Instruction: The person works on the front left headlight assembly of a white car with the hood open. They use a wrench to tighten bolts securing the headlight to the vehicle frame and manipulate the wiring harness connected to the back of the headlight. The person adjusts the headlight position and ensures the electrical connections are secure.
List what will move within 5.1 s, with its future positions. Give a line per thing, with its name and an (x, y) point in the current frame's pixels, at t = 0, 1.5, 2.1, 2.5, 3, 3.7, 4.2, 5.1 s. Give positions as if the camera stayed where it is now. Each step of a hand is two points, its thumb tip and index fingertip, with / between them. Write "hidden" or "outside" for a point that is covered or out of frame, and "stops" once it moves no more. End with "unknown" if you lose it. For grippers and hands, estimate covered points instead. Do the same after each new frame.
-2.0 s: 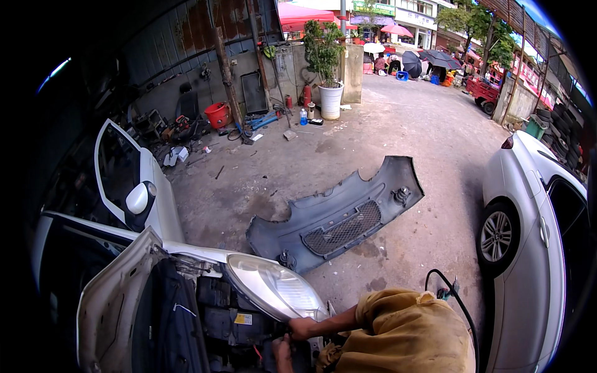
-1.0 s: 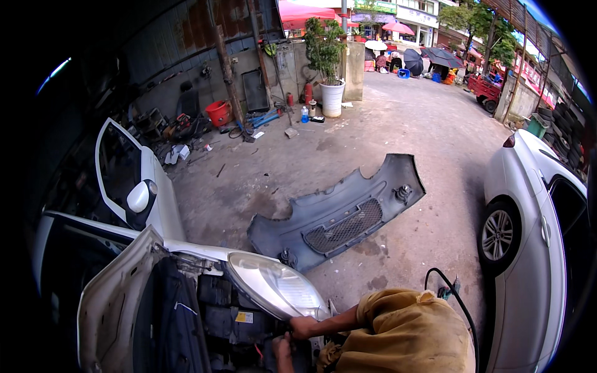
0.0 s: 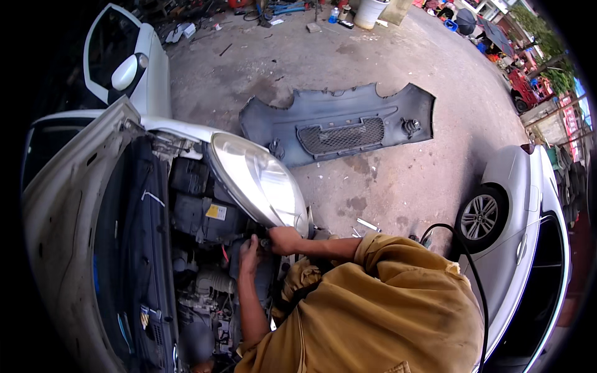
left hand: (255, 235)/(262, 241) (273, 236)/(272, 235) (267, 245)/(266, 242) (263, 248)/(262, 245) (260, 245)/(259, 242) (250, 230)/(258, 229) (254, 226)/(255, 229) (246, 218)/(244, 218)
right hand: (272, 246)/(276, 241) (274, 253)/(272, 249) (267, 248)/(269, 246) (269, 250)/(271, 249) (268, 248)/(271, 250) (262, 244)/(263, 241) (272, 247)/(266, 236) (264, 251)/(272, 256)

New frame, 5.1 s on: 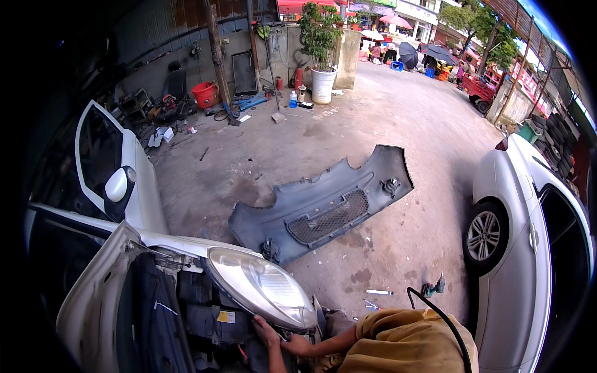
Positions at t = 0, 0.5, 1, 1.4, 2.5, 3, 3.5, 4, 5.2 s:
metal ratchet wrench: (283, 339) (285, 330) (275, 332) (277, 329) (283, 329) (282, 328) (272, 326) (282, 337) (275, 331)
left hand: (255, 317)/(254, 316) (253, 327)/(254, 328) (245, 323)/(247, 323) (250, 324)/(253, 323) (249, 313)/(252, 313) (253, 318)/(256, 318) (255, 326)/(257, 326) (245, 318)/(249, 319) (268, 327)/(271, 326)
right hand: (279, 342)/(288, 345) (293, 337)/(290, 332) (283, 342)/(282, 338) (287, 337)/(286, 332) (282, 336)/(284, 332) (286, 335)/(285, 328) (288, 334)/(288, 329) (279, 344)/(282, 336) (273, 337)/(276, 330)

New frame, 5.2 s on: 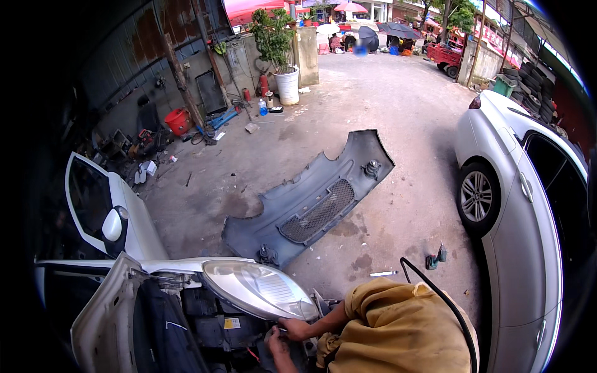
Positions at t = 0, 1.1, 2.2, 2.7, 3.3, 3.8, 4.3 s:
metal ratchet wrench: (281, 329) (286, 332) (285, 329) (286, 333) (292, 320) (292, 326) (284, 318)
right hand: (279, 334)/(281, 327) (291, 327)/(289, 324) (285, 334)/(284, 328) (292, 318)/(297, 315) (302, 319)/(303, 315) (299, 328)/(298, 322) (288, 309)/(286, 304)

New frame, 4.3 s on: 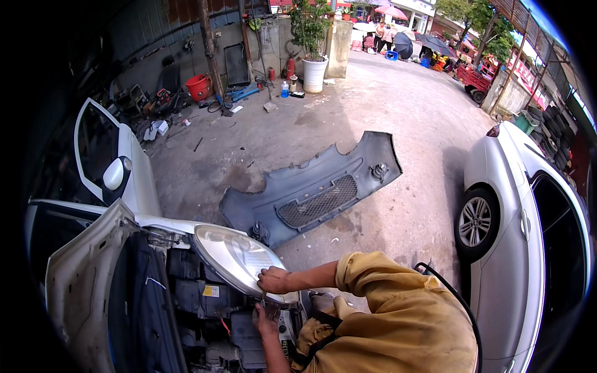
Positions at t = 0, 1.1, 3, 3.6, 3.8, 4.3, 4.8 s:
metal ratchet wrench: (263, 297) (264, 311) (260, 313) (255, 313) (254, 307) (262, 304) (261, 305)
left hand: (255, 304)/(259, 303) (251, 300)/(254, 298) (246, 301)/(250, 300) (241, 305)/(246, 303) (243, 307)/(249, 304) (253, 302)/(256, 300) (253, 299)/(257, 302)
right hand: (269, 288)/(269, 283) (285, 324)/(284, 321) (281, 324)/(281, 321) (276, 320)/(277, 319) (266, 302)/(266, 300) (274, 305)/(275, 298) (260, 310)/(269, 308)

